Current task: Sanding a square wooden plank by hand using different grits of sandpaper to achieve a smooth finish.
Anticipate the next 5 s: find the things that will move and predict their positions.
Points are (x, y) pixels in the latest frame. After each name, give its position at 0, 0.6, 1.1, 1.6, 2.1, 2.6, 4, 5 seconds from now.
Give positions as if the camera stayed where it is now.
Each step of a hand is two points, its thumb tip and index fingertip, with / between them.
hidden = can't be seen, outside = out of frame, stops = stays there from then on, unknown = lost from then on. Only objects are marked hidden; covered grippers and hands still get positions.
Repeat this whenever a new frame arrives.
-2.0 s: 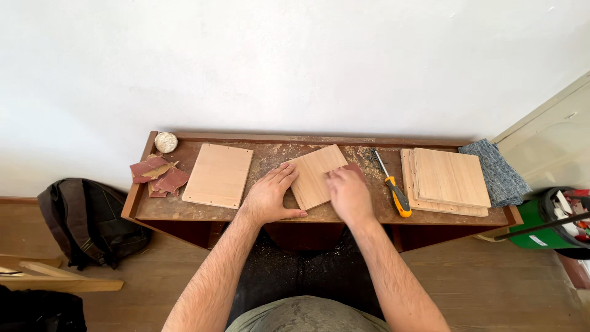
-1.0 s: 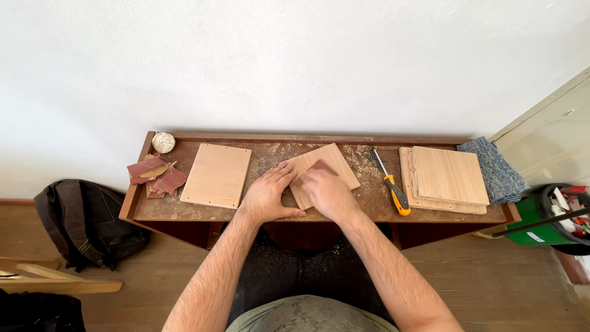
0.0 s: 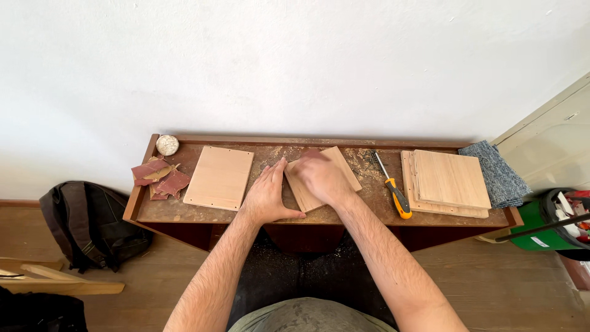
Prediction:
reddish-brown sandpaper piece: (313, 160) (316, 168) (342, 180) (345, 191) (338, 196) (320, 193) (359, 188) (332, 166)
right hand: (299, 175)/(295, 171) (303, 189)/(298, 185) (322, 193)/(321, 188) (329, 206)/(327, 201) (324, 213)/(322, 213) (303, 214)/(302, 211) (338, 201)/(336, 197) (312, 178)/(311, 179)

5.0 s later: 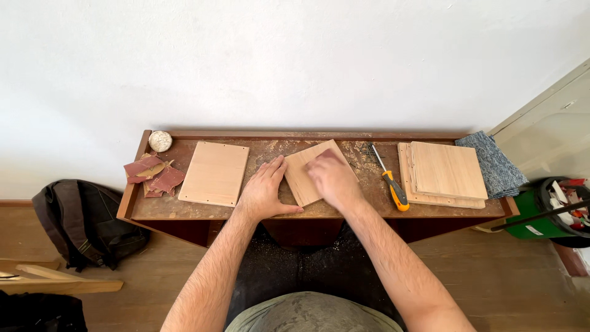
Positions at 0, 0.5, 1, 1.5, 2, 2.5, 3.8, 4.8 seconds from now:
reddish-brown sandpaper piece: (327, 160) (319, 154) (329, 172) (354, 183) (362, 179) (340, 181) (341, 187) (349, 155)
right hand: (307, 172)/(307, 173) (300, 169)/(299, 162) (312, 191)/(310, 184) (333, 200)/(332, 197) (343, 191)/(343, 182) (326, 197)/(323, 195) (324, 205)/(323, 199) (326, 163)/(328, 159)

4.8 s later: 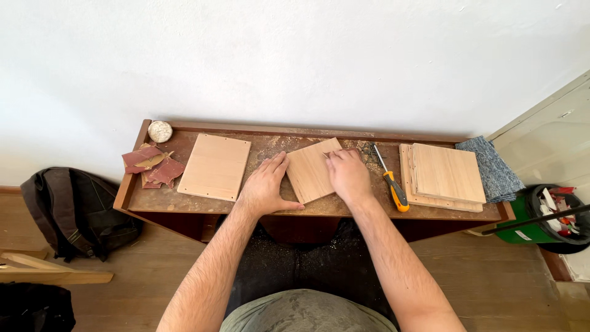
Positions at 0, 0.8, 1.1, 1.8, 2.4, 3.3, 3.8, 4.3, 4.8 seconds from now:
reddish-brown sandpaper piece: (350, 155) (329, 145) (320, 147) (302, 162) (325, 179) (328, 188) (361, 178) (329, 188) (347, 170)
left hand: (302, 211)/(287, 161) (301, 211)/(288, 161) (302, 210)/(281, 149) (303, 209)/(281, 146) (302, 210)/(287, 156) (302, 210)/(288, 162) stops
right hand: (326, 162)/(328, 157) (311, 152)/(313, 147) (301, 159)/(301, 155) (289, 182)/(284, 178) (310, 202)/(306, 194) (311, 209)/(308, 202) (342, 188)/(340, 182) (308, 210)/(309, 203) (326, 184)/(325, 182)

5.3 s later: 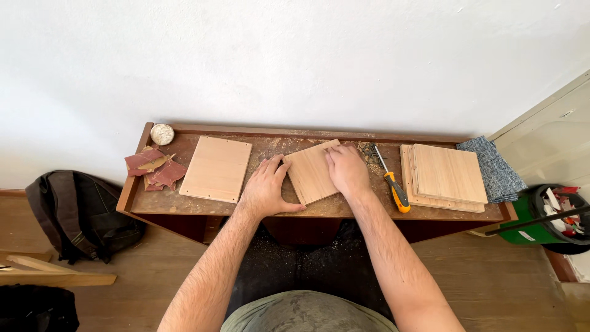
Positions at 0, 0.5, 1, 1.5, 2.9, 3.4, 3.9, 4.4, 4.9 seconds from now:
reddish-brown sandpaper piece: (347, 150) (316, 156) (338, 147) (319, 150) (308, 176) (317, 179) (335, 177) (327, 181) (361, 182)
left hand: (303, 211)/(290, 163) (303, 212)/(289, 165) (304, 211)/(289, 163) (304, 213)/(282, 154) (303, 209)/(284, 153) (302, 210)/(285, 157) (303, 209)/(287, 161) stops
right hand: (326, 156)/(327, 152) (297, 171)/(296, 165) (314, 155)/(317, 155) (299, 164)/(299, 158) (295, 200)/(293, 195) (303, 204)/(298, 196) (319, 197)/(316, 192) (309, 202)/(306, 195) (342, 194)/(343, 185)

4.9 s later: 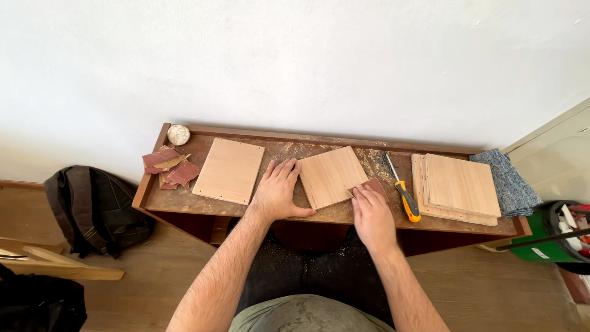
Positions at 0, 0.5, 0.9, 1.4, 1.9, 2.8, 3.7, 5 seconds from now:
reddish-brown sandpaper piece: (372, 189) (358, 194) (356, 194) (369, 184) (364, 171) (337, 154) (328, 154) (318, 173)
left hand: (313, 214)/(298, 166) (312, 215)/(298, 166) (312, 214)/(298, 166) (313, 214)/(298, 166) (312, 214)/(298, 165) (313, 214)/(299, 165) (314, 215)/(292, 153) (313, 214)/(295, 155)
right hand: (351, 201)/(353, 191) (340, 206)/(340, 203) (336, 208)/(336, 201) (344, 197)/(343, 193) (344, 179)/(344, 175) (318, 166)/(319, 161) (313, 170)/(310, 161) (307, 197)/(302, 191)

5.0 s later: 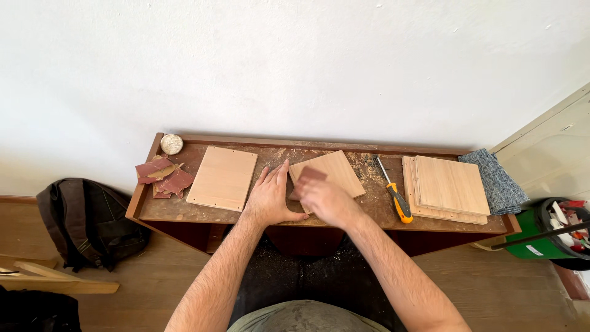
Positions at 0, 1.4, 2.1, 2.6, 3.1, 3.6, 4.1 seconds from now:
reddish-brown sandpaper piece: (311, 178) (334, 200) (355, 196) (362, 196) (370, 192) (365, 192) (392, 198)
left hand: (306, 219)/(287, 161) (305, 218)/(292, 172) stops
right hand: (300, 203)/(296, 197) (319, 221)/(317, 208) (335, 205)/(336, 197) (344, 206)/(344, 197) (352, 202)/(354, 192) (346, 206)/(345, 198) (383, 203)/(383, 199)

